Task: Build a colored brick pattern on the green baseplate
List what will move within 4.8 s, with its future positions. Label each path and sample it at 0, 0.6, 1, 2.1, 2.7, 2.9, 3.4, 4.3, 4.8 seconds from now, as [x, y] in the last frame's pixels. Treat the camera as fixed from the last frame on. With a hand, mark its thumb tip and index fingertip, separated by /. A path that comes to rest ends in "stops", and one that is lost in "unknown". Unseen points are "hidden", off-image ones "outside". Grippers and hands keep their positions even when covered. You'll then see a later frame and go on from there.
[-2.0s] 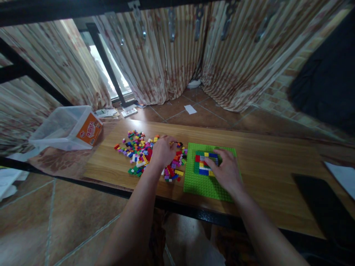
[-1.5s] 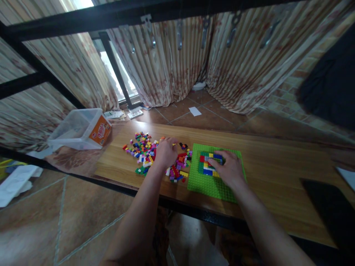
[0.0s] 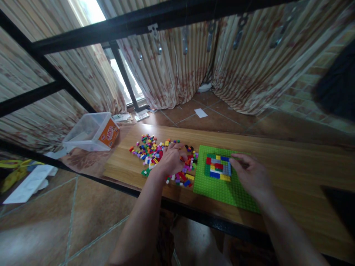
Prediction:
left hand: [181, 163]/[186, 163] [185, 159]/[188, 157] [184, 156]/[187, 154] [211, 165]/[213, 164] [212, 166]/[213, 163] [212, 167]/[214, 163] [210, 166]/[213, 163] [211, 166]/[215, 164] [207, 158]/[210, 151]
right hand: [231, 159]/[230, 157] [232, 158]/[231, 157] [233, 158]/[231, 156] [232, 158]/[230, 156] [228, 160]/[225, 157] [221, 164]/[218, 160] [216, 165]/[212, 163] [217, 166]/[215, 161] [222, 160]/[223, 154]

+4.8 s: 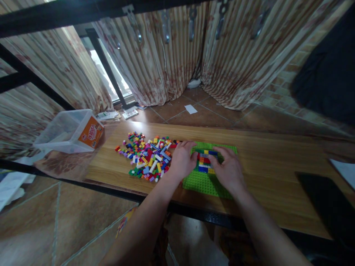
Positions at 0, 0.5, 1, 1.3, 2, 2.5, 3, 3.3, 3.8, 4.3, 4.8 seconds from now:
long red brick: [171, 173] [171, 173] [171, 173] [171, 173] [171, 173] [173, 166] [213, 153] [215, 161] [210, 168] stops
left hand: [195, 153]/[198, 146] [199, 157]/[195, 148] [199, 158]/[195, 147] [176, 144]/[179, 140] [162, 143]/[166, 143] [166, 144]/[169, 142] [187, 155]/[191, 157] [194, 159]/[199, 159] [207, 169]/[207, 170] [208, 168]/[208, 172] [207, 168]/[206, 174]
right hand: [210, 155]/[211, 148] [206, 156]/[209, 148] [205, 157]/[207, 150] [208, 155]/[208, 150] [174, 179]/[176, 173] [177, 170]/[176, 169] [216, 156]/[216, 154] [219, 164]/[219, 162] [214, 169]/[214, 170] [217, 165]/[218, 167] [214, 166]/[217, 169]

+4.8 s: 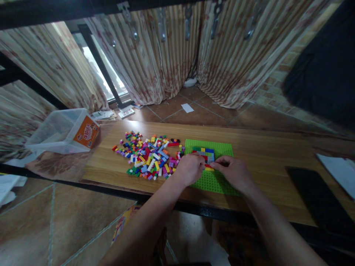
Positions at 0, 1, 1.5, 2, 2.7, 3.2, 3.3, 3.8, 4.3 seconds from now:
light purple brick: hidden hidden hidden hidden hidden [174, 163] [180, 158] [206, 161] [205, 162]
left hand: [204, 165]/[203, 171] [164, 155]/[170, 156] [161, 153]/[168, 153] [161, 151]/[166, 152] [162, 151]/[167, 153] [164, 152]/[169, 154] [167, 152]/[172, 155] [195, 167]/[200, 167] [199, 169]/[203, 168]
right hand: [210, 162]/[214, 166] [200, 162]/[198, 164] [176, 167]/[172, 166] [168, 165]/[166, 167] [173, 164]/[169, 164] [175, 163]/[171, 163] [183, 160]/[179, 159] [205, 162]/[203, 162] [207, 161]/[204, 161]

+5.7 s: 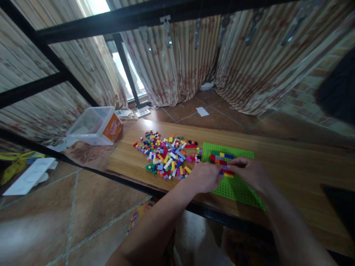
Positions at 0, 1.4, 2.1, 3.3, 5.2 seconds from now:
left hand: [221, 177]/[219, 172] [192, 156]/[191, 158] [220, 167]/[220, 169] [217, 167]/[221, 171] [191, 162]/[193, 161]
right hand: [227, 165]/[228, 166] [231, 160]/[230, 163] [232, 160]/[229, 162] [231, 160]/[229, 162] [226, 160]/[229, 154]

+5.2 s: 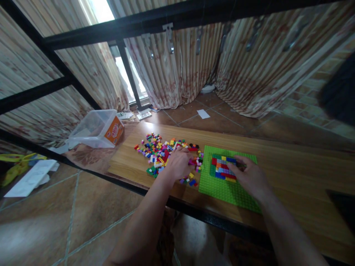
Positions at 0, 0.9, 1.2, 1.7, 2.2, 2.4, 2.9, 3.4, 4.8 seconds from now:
small crimson brick: hidden [192, 157] [195, 158] [218, 158] [227, 156] [229, 158] [225, 163] [202, 175] hidden
left hand: [192, 165]/[194, 164] [190, 161]/[195, 161] [196, 159]/[201, 160] [220, 161]/[218, 158] [228, 162]/[225, 160] [218, 162]/[219, 159] [211, 165]/[216, 166] [197, 164]/[199, 166] [212, 166]/[208, 173]
right hand: [228, 163]/[231, 157] [229, 163]/[231, 159] [230, 163]/[231, 158] [222, 160]/[219, 157] [229, 158]/[227, 156] [230, 159]/[229, 158] [228, 162]/[226, 163] [205, 175]/[202, 177] [209, 167]/[207, 161]

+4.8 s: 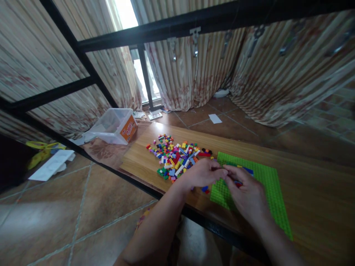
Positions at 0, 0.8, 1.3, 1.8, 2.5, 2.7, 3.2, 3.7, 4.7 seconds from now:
left hand: [228, 174]/[223, 181] [224, 167]/[219, 175] [222, 166]/[216, 174] [218, 170]/[223, 174] [222, 172]/[223, 174] [223, 172]/[225, 172] [222, 172]/[225, 172] [226, 174]/[226, 171] [228, 170]/[227, 171]
right hand: [224, 175]/[222, 168] [240, 174]/[234, 172] [231, 171]/[228, 171] [231, 172]/[229, 172] [243, 167]/[241, 165] stops

